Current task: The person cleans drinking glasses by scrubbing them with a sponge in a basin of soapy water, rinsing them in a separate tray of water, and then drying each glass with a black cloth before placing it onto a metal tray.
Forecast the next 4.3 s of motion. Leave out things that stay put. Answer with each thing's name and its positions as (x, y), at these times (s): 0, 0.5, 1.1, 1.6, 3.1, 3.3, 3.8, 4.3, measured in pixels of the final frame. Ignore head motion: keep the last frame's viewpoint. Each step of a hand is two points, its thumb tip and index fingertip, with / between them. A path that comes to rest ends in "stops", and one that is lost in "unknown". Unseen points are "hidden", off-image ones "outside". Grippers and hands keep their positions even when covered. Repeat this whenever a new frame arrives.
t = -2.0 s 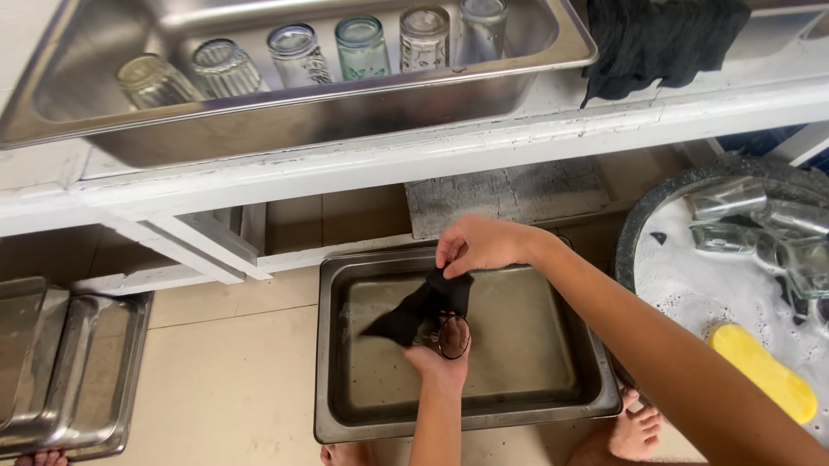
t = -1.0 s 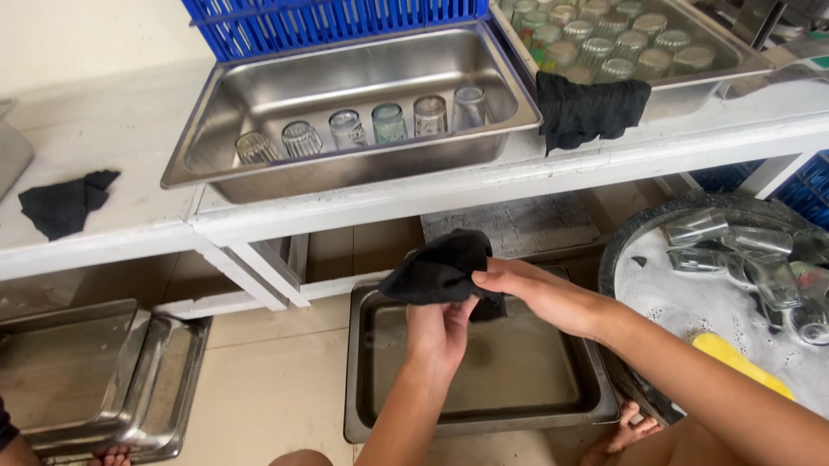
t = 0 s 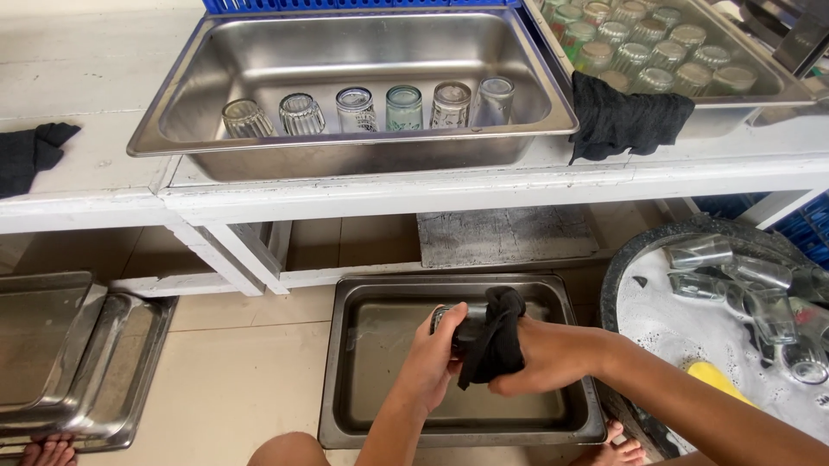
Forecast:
ribbed clear drinking glass: (464, 325) (447, 315) (461, 335) (447, 349) (432, 332) (446, 341) (441, 366) (447, 342)
black drying cloth: (495, 337) (493, 317) (475, 306) (477, 325) (469, 352) (476, 349) (467, 371) (485, 360)
left hand: (464, 306)/(459, 331) (454, 307)/(460, 301) (440, 315)/(448, 304) (440, 308)/(452, 327) (436, 321)/(442, 324) (428, 317)/(444, 326) (426, 336)/(422, 364) (434, 322)/(438, 326)
right hand: (496, 388)/(464, 374) (472, 334)/(466, 334) (459, 305)/(455, 319) (462, 349)/(468, 341) (481, 319)/(452, 348) (464, 363)/(454, 362) (457, 411)/(453, 414) (459, 387)/(451, 367)

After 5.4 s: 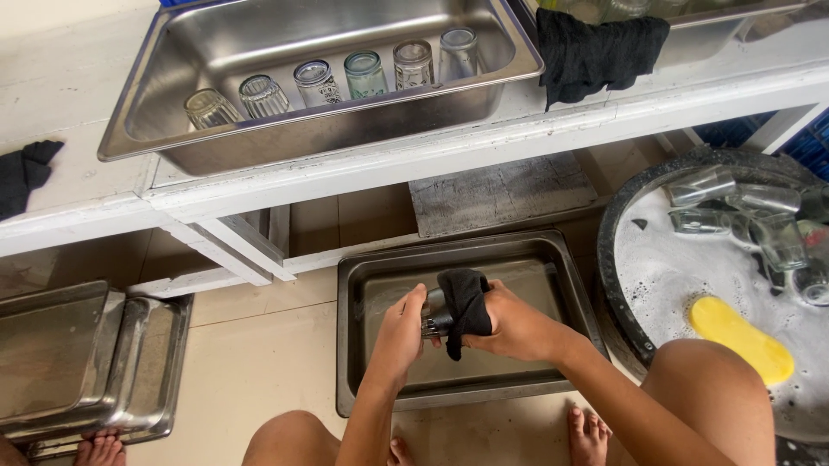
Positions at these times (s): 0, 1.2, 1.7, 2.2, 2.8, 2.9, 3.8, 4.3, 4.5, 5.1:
ribbed clear drinking glass: (437, 315) (436, 320) (439, 310) (444, 299) (440, 315) (437, 302) (452, 316) (450, 300) (440, 282) (442, 289)
black drying cloth: (466, 307) (467, 320) (468, 309) (475, 302) (469, 312) (477, 292) (485, 311) (475, 297) (476, 287) (477, 287)
left hand: (423, 288)/(441, 299) (419, 296)/(438, 322) (420, 286)/(432, 309) (430, 283)/(440, 299) (433, 288)/(445, 308) (447, 293)/(437, 290) (443, 286)/(466, 318) (436, 277)/(450, 286) (447, 269)/(452, 270) (434, 270)/(444, 282)
right hand: (450, 345)/(448, 334) (461, 360)/(455, 353) (455, 339)/(458, 340) (443, 305)/(460, 324) (440, 328)/(485, 341) (463, 289)/(488, 326) (469, 342)/(484, 355) (472, 329)/(467, 329) (455, 291)/(447, 288) (464, 301)/(451, 298)

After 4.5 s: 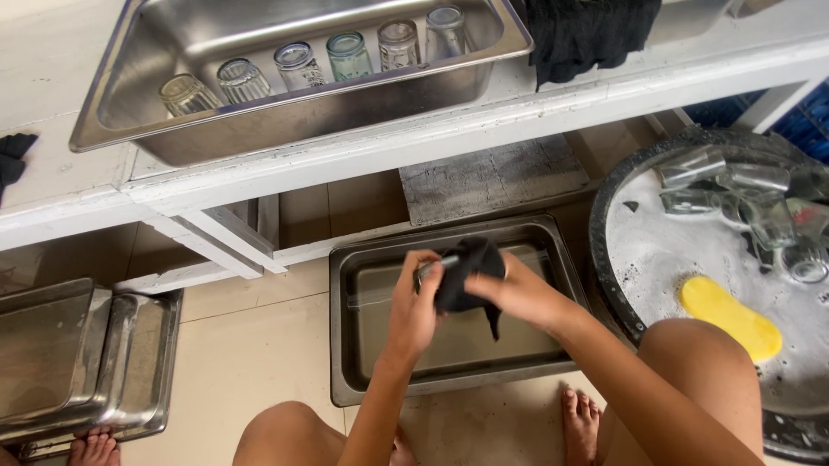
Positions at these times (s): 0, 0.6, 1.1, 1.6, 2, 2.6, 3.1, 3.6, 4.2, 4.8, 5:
ribbed clear drinking glass: (433, 272) (434, 278) (423, 287) (426, 286) (431, 294) (422, 280) (420, 289) (423, 290) (429, 291) (426, 310) (418, 295)
black drying cloth: (469, 276) (470, 276) (465, 291) (462, 287) (457, 294) (459, 284) (465, 283) (461, 300) (459, 294) (455, 305) (463, 296)
left hand: (439, 258)/(445, 259) (426, 259)/(436, 271) (428, 276)/(435, 282) (432, 271)/(436, 274) (414, 272)/(434, 303) (426, 267)/(431, 273) (435, 286)/(423, 254) (428, 286)/(418, 299) (412, 276)/(429, 280) (417, 285)/(420, 286) (435, 290)/(436, 271)
right hand: (447, 281)/(440, 278) (457, 290)/(444, 288) (452, 294)/(443, 305) (443, 298)/(437, 306) (442, 326)/(444, 329) (436, 291)/(440, 306) (452, 269)/(448, 299) (450, 281)/(443, 288) (443, 334)/(448, 319) (447, 344)/(436, 337) (436, 275)/(425, 282)

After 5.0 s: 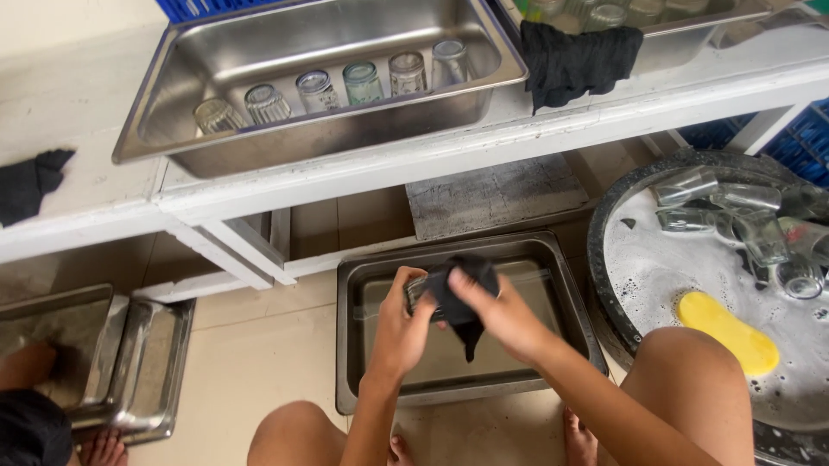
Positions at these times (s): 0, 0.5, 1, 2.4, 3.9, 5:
ribbed clear drinking glass: (422, 295) (425, 305) (435, 305) (435, 307) (440, 310) (444, 318)
black drying cloth: (464, 296) (464, 316) (464, 311) (464, 310) (472, 310) (482, 319)
left hand: (438, 290)/(440, 274) (430, 296)/(436, 300) (420, 276)/(412, 278) (415, 280)/(409, 289) (426, 285)/(438, 298) (434, 285)/(451, 314)
right hand: (439, 276)/(429, 284) (442, 291)/(449, 315) (435, 333)/(423, 321) (443, 335)/(446, 336) (440, 332)/(436, 326) (451, 308)/(445, 308)

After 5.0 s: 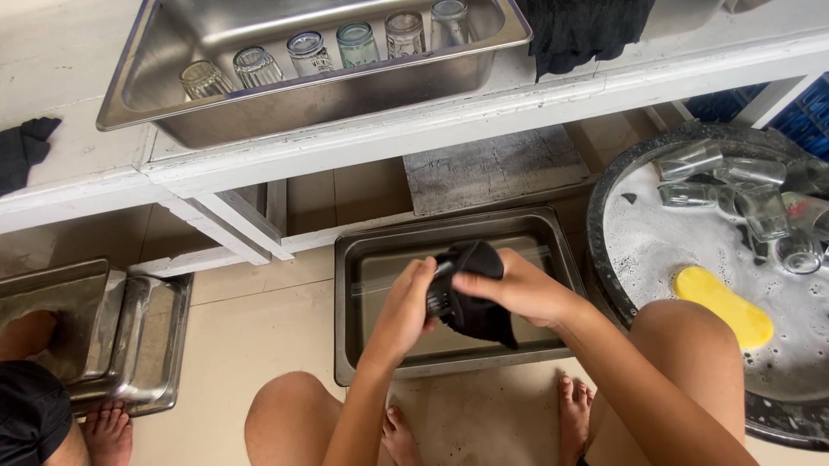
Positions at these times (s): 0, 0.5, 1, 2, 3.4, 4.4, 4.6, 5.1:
ribbed clear drinking glass: (440, 290) (443, 294) (443, 288) (435, 276) (425, 277) (422, 267) (429, 277) (423, 280)
black drying cloth: (479, 291) (476, 294) (474, 285) (462, 271) (452, 271) (462, 274) (455, 265) (448, 280)
left hand: (431, 256)/(448, 286) (430, 267)/(456, 298) (428, 260)/(447, 283) (419, 248)/(410, 254) (413, 254)/(432, 279) (429, 255)/(428, 260) (416, 265)/(439, 275) (419, 262)/(435, 275)
right hand: (447, 280)/(442, 281) (465, 334)/(461, 326) (456, 322)/(440, 309) (444, 310)/(434, 283) (438, 301)/(455, 301) (432, 245)/(453, 283) (422, 286)/(453, 295) (420, 298)/(447, 304)

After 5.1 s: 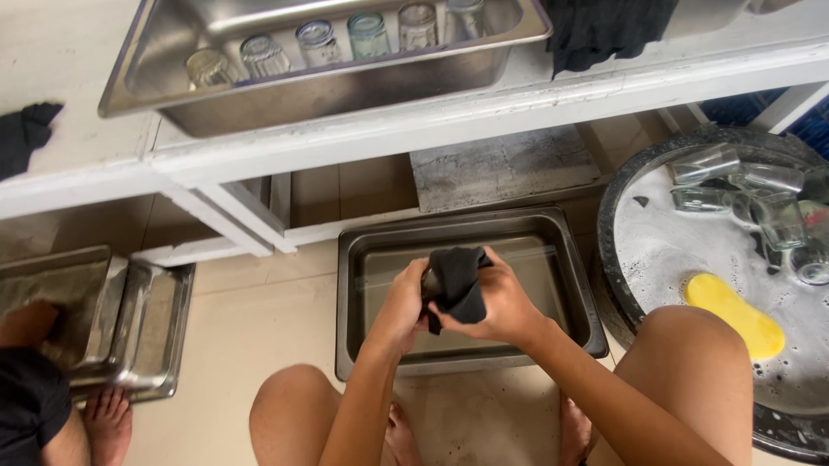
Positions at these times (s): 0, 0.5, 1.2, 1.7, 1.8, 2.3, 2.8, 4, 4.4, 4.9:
ribbed clear drinking glass: (431, 281) (433, 281) (442, 267) (437, 273) (440, 274) (441, 260) (435, 261) (430, 290) (436, 278) (434, 266)
black drying cloth: (459, 283) (462, 285) (476, 276) (474, 288) (474, 289) (480, 262) (473, 273) (456, 286) (465, 282) (472, 288)
left hand: (427, 263)/(443, 276) (425, 257)/(423, 261) (433, 248)/(435, 259) (432, 261)/(440, 265) (428, 257)/(440, 267) (442, 247)/(444, 241) (436, 243)/(439, 256) (415, 270)/(428, 290) (421, 258)/(433, 279) (442, 252)/(442, 251)
right hand: (429, 301)/(457, 308) (432, 296)/(448, 292) (449, 274)/(474, 314) (465, 303)/(451, 276) (467, 321)/(448, 295) (447, 254)/(472, 287) (445, 258)/(464, 290) (444, 318)/(449, 320) (432, 294)/(454, 316) (457, 255)/(446, 270)

